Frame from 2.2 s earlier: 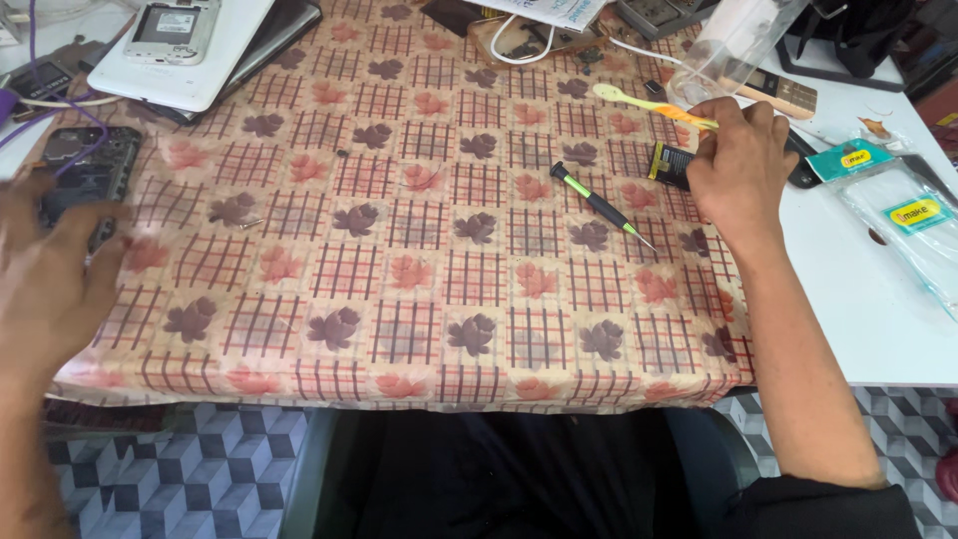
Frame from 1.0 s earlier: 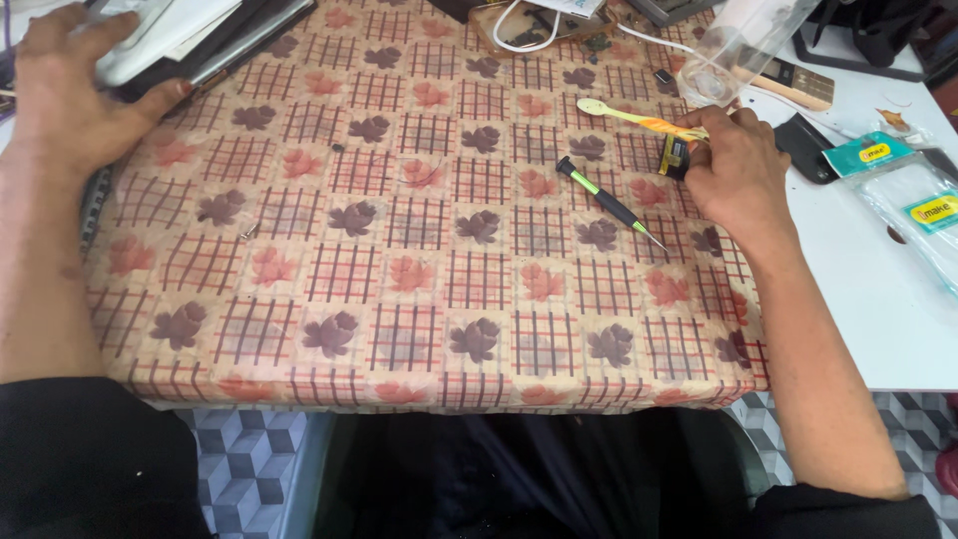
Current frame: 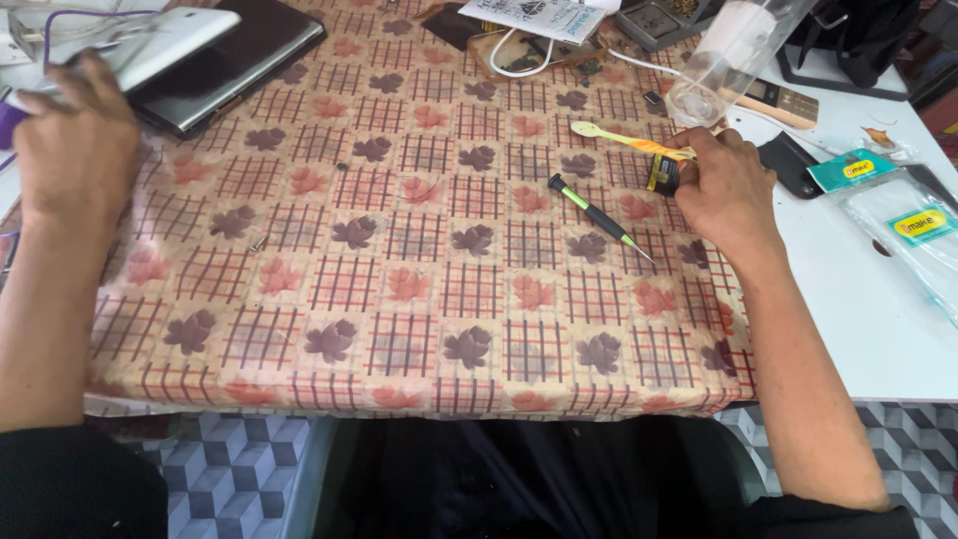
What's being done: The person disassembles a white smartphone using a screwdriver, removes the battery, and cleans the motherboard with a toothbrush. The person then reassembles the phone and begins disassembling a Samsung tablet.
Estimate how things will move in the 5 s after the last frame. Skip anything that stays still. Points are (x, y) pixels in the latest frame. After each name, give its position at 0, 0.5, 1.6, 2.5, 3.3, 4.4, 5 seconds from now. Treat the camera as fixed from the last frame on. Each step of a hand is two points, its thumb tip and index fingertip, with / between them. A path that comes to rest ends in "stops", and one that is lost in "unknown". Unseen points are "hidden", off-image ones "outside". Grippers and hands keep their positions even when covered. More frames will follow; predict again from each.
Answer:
white tablet stacked with an opened phone: (150, 48) (72, 86) (71, 111) stops
Samsung tablet body: (239, 67) (239, 67) (219, 39) (431, 180) (517, 306) (505, 307) (505, 307)
gray Samsung tablet back cover: (239, 63) (239, 63) (219, 34) (433, 174) (519, 303) (517, 291) (514, 156)
black and green screwdriver: (599, 217) (599, 217) (599, 217) (589, 206) (612, 161) (696, 112) (729, 119)
yellow and orange toothbrush: (635, 142) (635, 142) (635, 142) (613, 148) hidden (675, 121) (691, 138)
left hand: (104, 119)/(78, 49) (141, 163)/(65, 128) (231, 103)/(220, 79) (410, 253)/(449, 228) (460, 395)/(499, 376) (459, 363)/(491, 214) (474, 94)/(467, 100)
right hand: (692, 176)/(680, 144) (696, 176)/(683, 146) (687, 184)/(674, 154) (584, 256)/(599, 206) (622, 178)/(636, 182) (679, 158)/(699, 142) (724, 151)/(742, 147)

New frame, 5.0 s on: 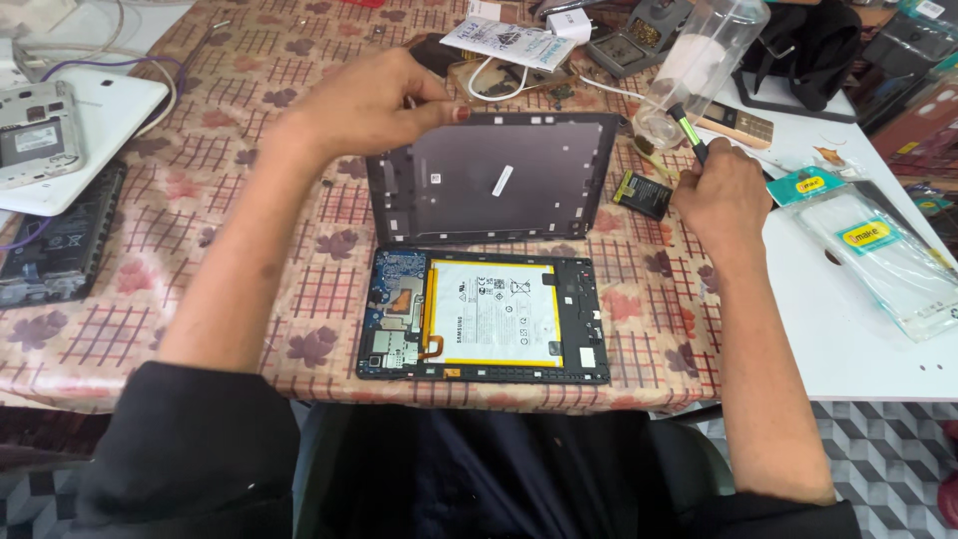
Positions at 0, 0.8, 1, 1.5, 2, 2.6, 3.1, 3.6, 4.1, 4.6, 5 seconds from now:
gray Samsung tablet back cover: (491, 180) (493, 206) (487, 202) stops
black and green screwdriver: (696, 144) (607, 175) (587, 194) (583, 205) (598, 209) (597, 206) (596, 205) (598, 199) stops
yellow and orange toothbrush: (659, 162) (718, 231) stops
left hand: (454, 123)/(447, 127) (508, 195)/(511, 161) (527, 223)/(533, 198) (546, 268)/(553, 249) stops
right hand: (693, 173)/(710, 170) (597, 189)/(586, 169) (580, 223)/(587, 134) (587, 225)/(597, 160) (601, 205)/(626, 156) (596, 221)/(627, 159) (597, 225)/(628, 159) (596, 230)/(632, 155) (594, 230)/(628, 149) (603, 211)/(635, 136) (602, 216)/(632, 138)

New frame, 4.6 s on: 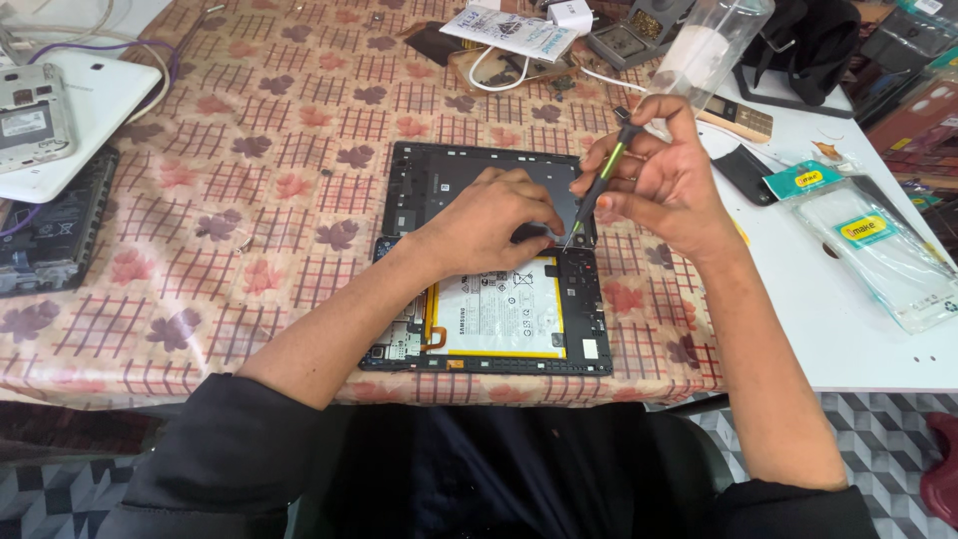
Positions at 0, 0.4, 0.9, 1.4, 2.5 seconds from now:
black and green screwdriver: (599, 184) (597, 185) (597, 187) (596, 194) (614, 244)
left hand: (543, 251)/(552, 237) (542, 251)/(553, 241) (549, 256)/(556, 245) (555, 255)/(548, 247) (498, 182)/(490, 169)
right hand: (602, 199)/(636, 124) (600, 205)/(633, 125) (593, 207)/(631, 135) (603, 205)/(632, 144) (629, 247)/(657, 185)

